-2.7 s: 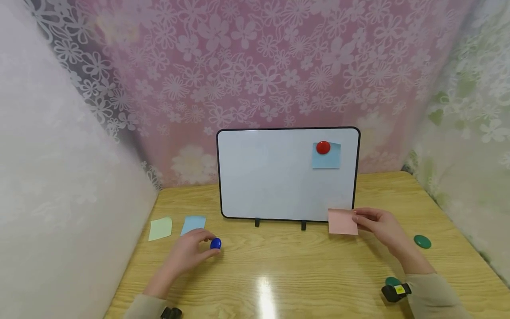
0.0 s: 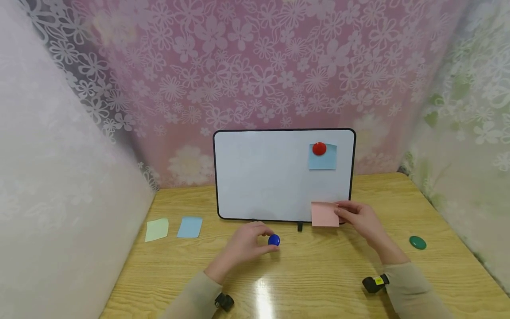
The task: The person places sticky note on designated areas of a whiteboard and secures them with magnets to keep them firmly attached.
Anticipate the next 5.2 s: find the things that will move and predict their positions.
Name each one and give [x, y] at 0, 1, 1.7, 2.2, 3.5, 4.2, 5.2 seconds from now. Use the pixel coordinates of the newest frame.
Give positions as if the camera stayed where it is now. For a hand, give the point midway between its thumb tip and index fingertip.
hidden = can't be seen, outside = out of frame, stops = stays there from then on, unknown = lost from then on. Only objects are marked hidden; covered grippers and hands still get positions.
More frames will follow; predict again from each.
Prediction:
pink sticky note: [325, 214] [323, 210] [322, 208] [323, 205] [323, 203] [325, 205] [328, 203]
blue round magnet: [274, 240] [288, 229] [294, 225] [298, 222] [314, 208] [319, 198] [322, 193]
left hand: [282, 243] [295, 231] [300, 228] [305, 225] [321, 211] [326, 201] [326, 195]
right hand: [340, 206] [338, 201] [337, 199] [338, 196] [337, 194] stops

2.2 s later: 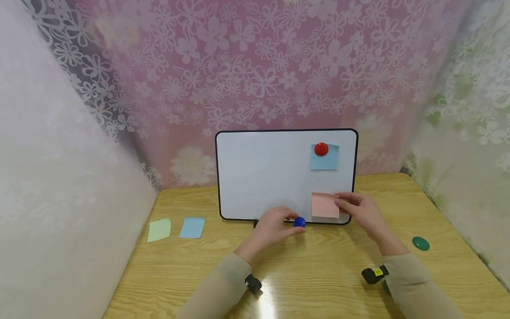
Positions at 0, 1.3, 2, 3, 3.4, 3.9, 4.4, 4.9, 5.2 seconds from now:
blue round magnet: [300, 222] [315, 209] [321, 199] [324, 193] [325, 192] stops
left hand: [307, 225] [323, 211] [328, 201] [328, 195] [329, 195] [330, 193] stops

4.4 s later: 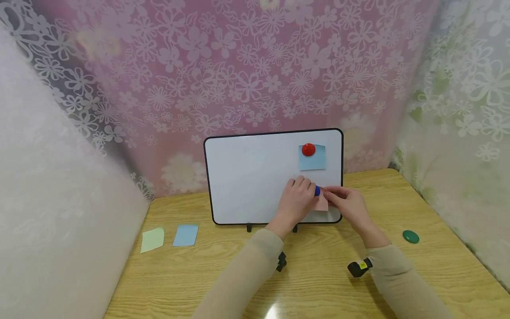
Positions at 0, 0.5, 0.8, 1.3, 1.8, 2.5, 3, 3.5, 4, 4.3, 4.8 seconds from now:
left hand: [320, 191] [320, 190] [320, 189] [320, 189] [319, 188] [318, 191] [308, 197] [297, 207] [286, 218] [274, 222] [253, 232]
right hand: [329, 190] [329, 190] [329, 189] [330, 190] [330, 190] [335, 191] [337, 195] [336, 203] [338, 212] [339, 217] [346, 224]

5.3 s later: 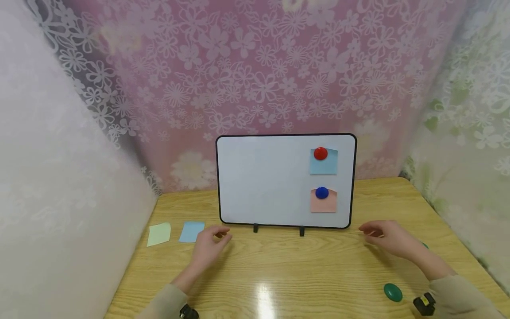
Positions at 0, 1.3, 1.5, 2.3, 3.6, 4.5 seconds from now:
left hand: [236, 232] [190, 226] [189, 225] [189, 218] [192, 222] [193, 226]
right hand: [366, 234] [412, 236] [414, 238] [420, 240] [418, 244] [420, 246]

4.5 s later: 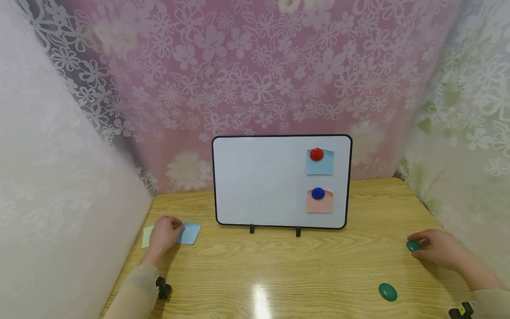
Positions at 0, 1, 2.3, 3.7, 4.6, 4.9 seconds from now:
light blue sticky note: [189, 234] [192, 227] [186, 226] [196, 220] [201, 220] [208, 219]
green round magnet: [414, 246] [415, 247] [397, 233] [360, 215] [350, 212] [345, 211]
left hand: [189, 227] [186, 226] [181, 219] [190, 212] [198, 210] [204, 209]
right hand: [414, 245] [414, 246] [395, 231] [361, 214] [352, 212] [347, 212]

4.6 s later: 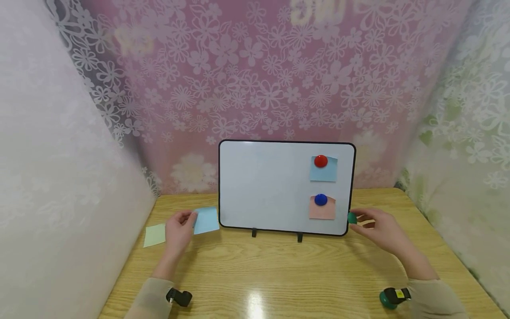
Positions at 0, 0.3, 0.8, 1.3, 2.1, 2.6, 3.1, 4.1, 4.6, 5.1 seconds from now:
light blue sticky note: [206, 221] [212, 220] [222, 217] [230, 215] [243, 212] [250, 206] [260, 198] [270, 184] [271, 177] [270, 174]
green round magnet: [352, 218] [347, 217] [341, 215] [337, 213] [326, 209] [318, 204] [308, 197] [286, 183] [282, 178] [276, 170]
left hand: [202, 211] [209, 211] [218, 207] [227, 206] [240, 201] [248, 196] [257, 187] [267, 173] [268, 166] [268, 163]
right hand: [354, 218] [349, 218] [344, 216] [340, 215] [329, 209] [321, 206] [311, 199] [290, 185] [285, 178] [280, 171]

